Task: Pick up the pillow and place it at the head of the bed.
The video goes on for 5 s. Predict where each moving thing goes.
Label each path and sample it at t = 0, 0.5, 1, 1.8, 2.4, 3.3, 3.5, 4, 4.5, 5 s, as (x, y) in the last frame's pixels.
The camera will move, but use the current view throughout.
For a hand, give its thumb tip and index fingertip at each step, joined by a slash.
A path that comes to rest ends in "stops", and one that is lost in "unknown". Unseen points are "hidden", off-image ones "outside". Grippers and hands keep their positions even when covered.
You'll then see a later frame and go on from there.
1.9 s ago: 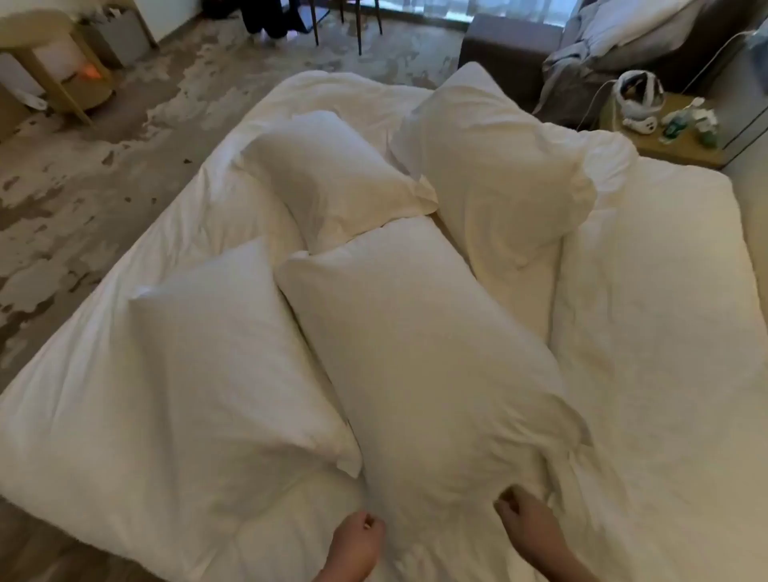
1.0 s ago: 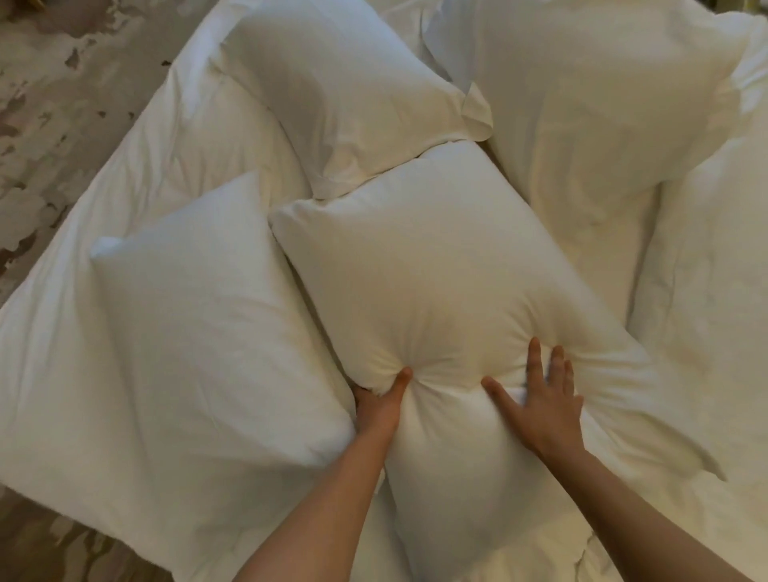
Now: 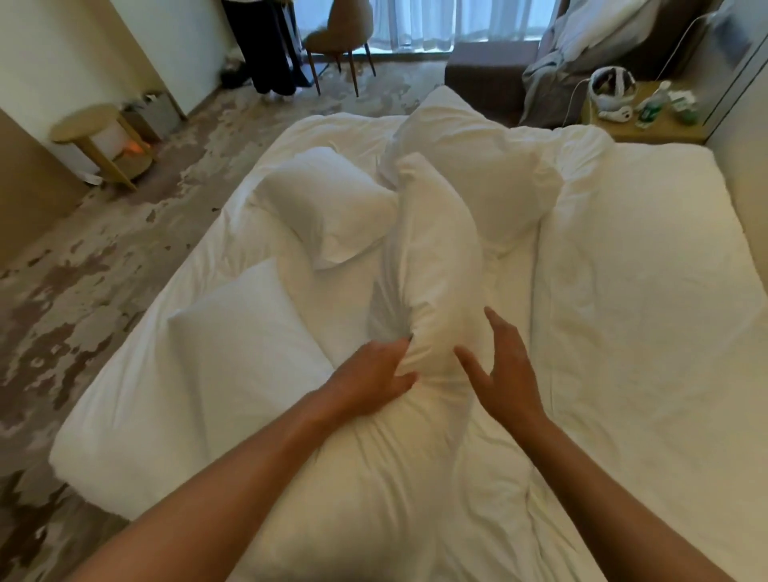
large white pillow: (402, 384) (392, 489) (354, 562) outside outside outside outside outside outside outside
left hand: (415, 376)/(416, 346) (370, 494)/(367, 452) (325, 533)/(297, 530) outside outside (598, 551)/(584, 526) (572, 554)/(551, 542) (553, 561)/(534, 556) (571, 525)/(560, 532) (704, 499)/(685, 504)
right hand: (459, 348)/(489, 310) (413, 432)/(448, 432) (395, 482)/(445, 507) outside outside outside outside outside outside outside

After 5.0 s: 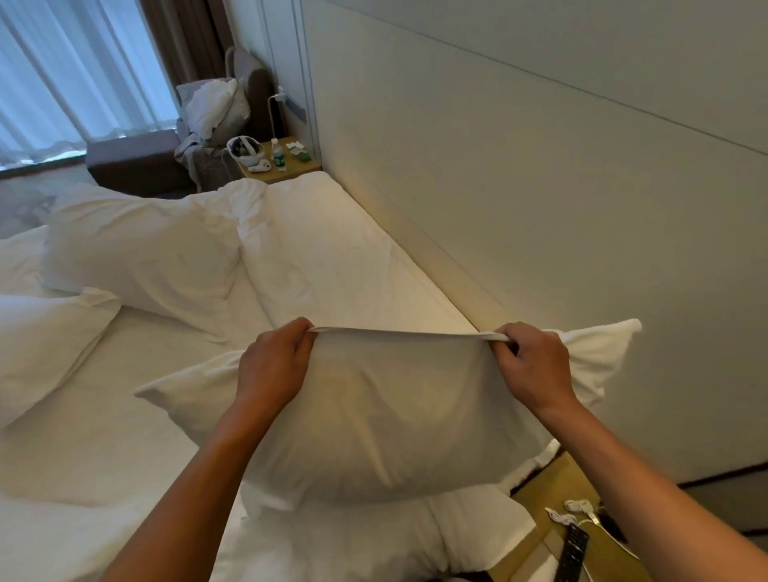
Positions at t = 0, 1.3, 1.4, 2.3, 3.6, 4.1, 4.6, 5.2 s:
large white pillow: (390, 414) (435, 364) (433, 367) (417, 383) (464, 311) (445, 314) (452, 317) (441, 297)
left hand: (309, 329)/(312, 340) (354, 305)/(360, 307) (353, 306)/(356, 313) (336, 310)/(337, 323) (390, 229)/(390, 241) (395, 229)/(393, 237) (404, 251)/(398, 261) (405, 203)/(406, 212)
right hand: (496, 339)/(494, 348) (505, 312)/(511, 328) (504, 317)/(509, 332) (519, 333)/(521, 346) (556, 317)/(547, 334) (533, 308)/(530, 324) (514, 304)/(516, 315) (520, 278)/(516, 291)

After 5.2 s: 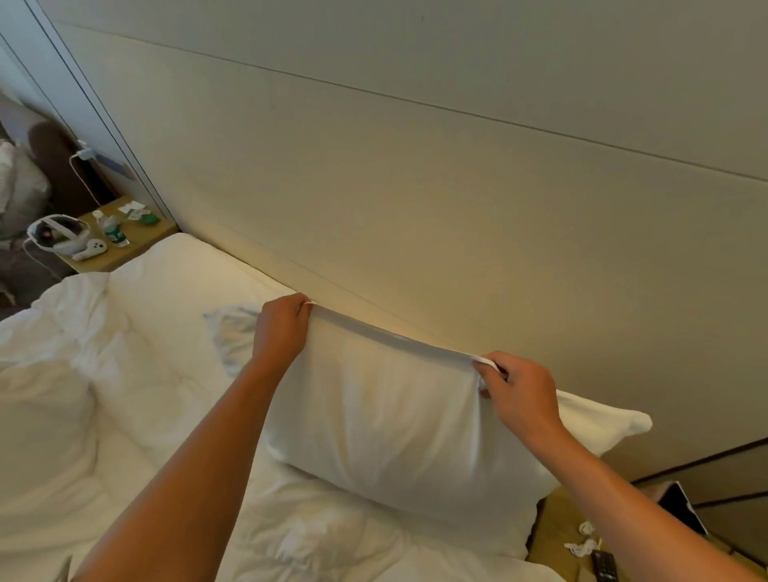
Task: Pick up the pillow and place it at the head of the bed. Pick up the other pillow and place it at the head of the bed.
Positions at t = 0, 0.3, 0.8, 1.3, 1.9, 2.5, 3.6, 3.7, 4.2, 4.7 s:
large white pillow: (396, 420) (405, 360) (420, 328) (436, 323) (422, 413) stops
left hand: (302, 301)/(308, 309) (317, 248)/(324, 253) (390, 340)/(364, 321) (406, 359)/(382, 343) (373, 445)/(356, 441) outside outside outside outside unknown
right hand: (481, 362)/(484, 384) (490, 318)/(487, 339) (457, 353)/(461, 323) (450, 370)/(451, 344) (422, 423)/(410, 389) outside outside outside outside outside

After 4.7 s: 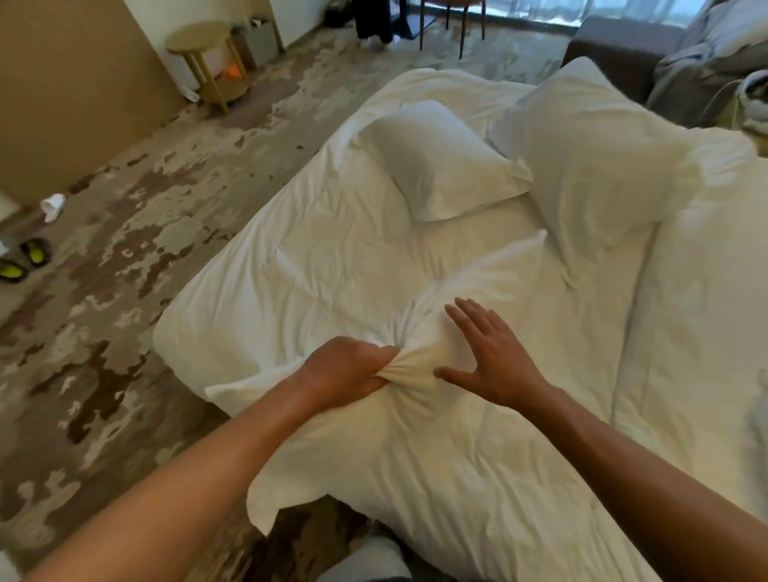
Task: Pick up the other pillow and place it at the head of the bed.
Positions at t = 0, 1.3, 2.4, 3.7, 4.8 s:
small white pillow: (384, 378) (622, 469) (594, 502) (594, 494) (729, 544)
left hand: (391, 374)/(393, 355) (666, 408)/(661, 399) (675, 438)/(662, 446) (682, 433)/(658, 444) outside
right hand: (436, 367)/(450, 303) outside outside outside outside

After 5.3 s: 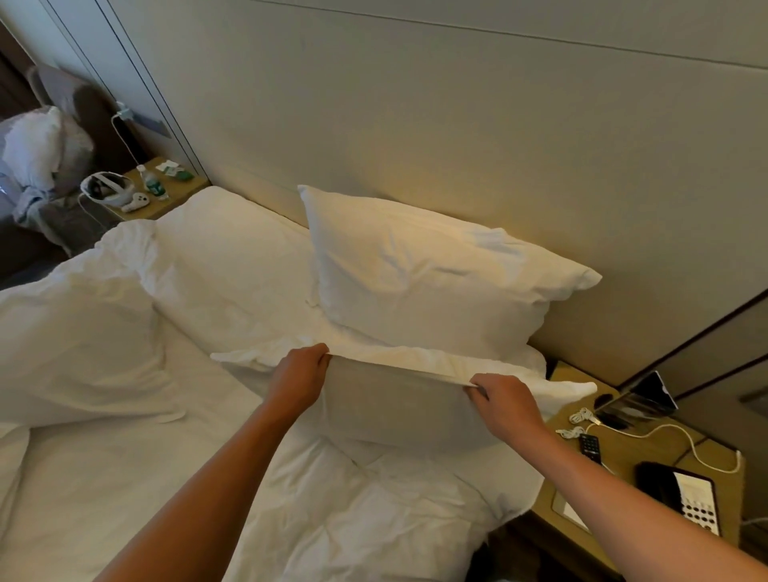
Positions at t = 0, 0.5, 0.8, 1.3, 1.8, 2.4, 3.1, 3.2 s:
small white pillow: (398, 398) (396, 355) (399, 342) (392, 342) (400, 319) (385, 331) (404, 319) (408, 321)
left hand: (322, 352)/(323, 369) (325, 261)/(326, 275) (348, 288)/(341, 275) (351, 358)/(312, 349) (390, 313)/(347, 318) (363, 325)/(329, 322) (413, 343)/(376, 333) (417, 345)/(381, 336)
right hand: (469, 387)/(472, 403) (459, 316)/(459, 336) (452, 320)/(459, 307) (367, 318)/(389, 298) (390, 288)/(405, 290) (358, 302)/(375, 306) (437, 323)/(442, 306) (440, 324)/(444, 307)

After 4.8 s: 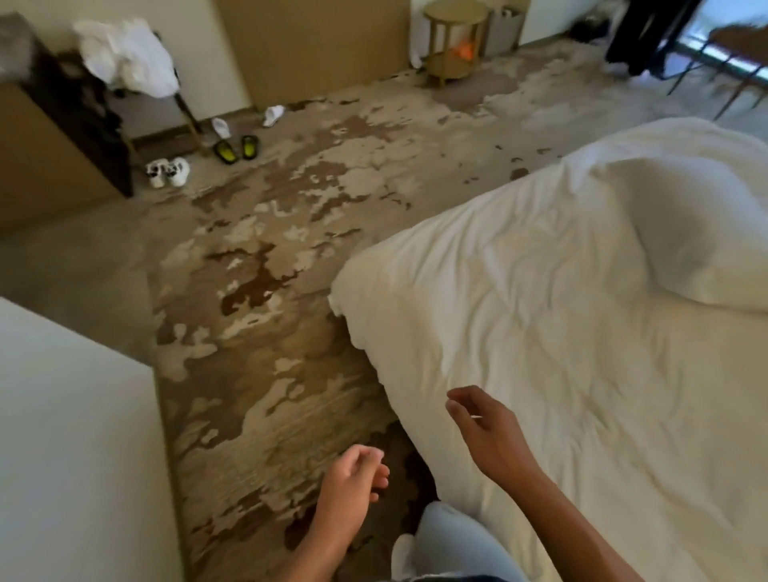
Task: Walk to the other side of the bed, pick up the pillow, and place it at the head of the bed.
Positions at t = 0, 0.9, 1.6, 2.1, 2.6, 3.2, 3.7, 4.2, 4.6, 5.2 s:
left hand: (377, 450)/(388, 460) (255, 202)/(263, 207) (350, 59)/(352, 65) (402, 31)/(403, 32) (491, 3)/(490, 6) outside outside outside outside outside
right hand: (452, 402)/(445, 397) (303, 168)/(301, 173) (366, 104)/(365, 105) (433, 33)/(430, 37) (512, 10)/(509, 14) (615, 11)/(610, 13) outside outside outside outside

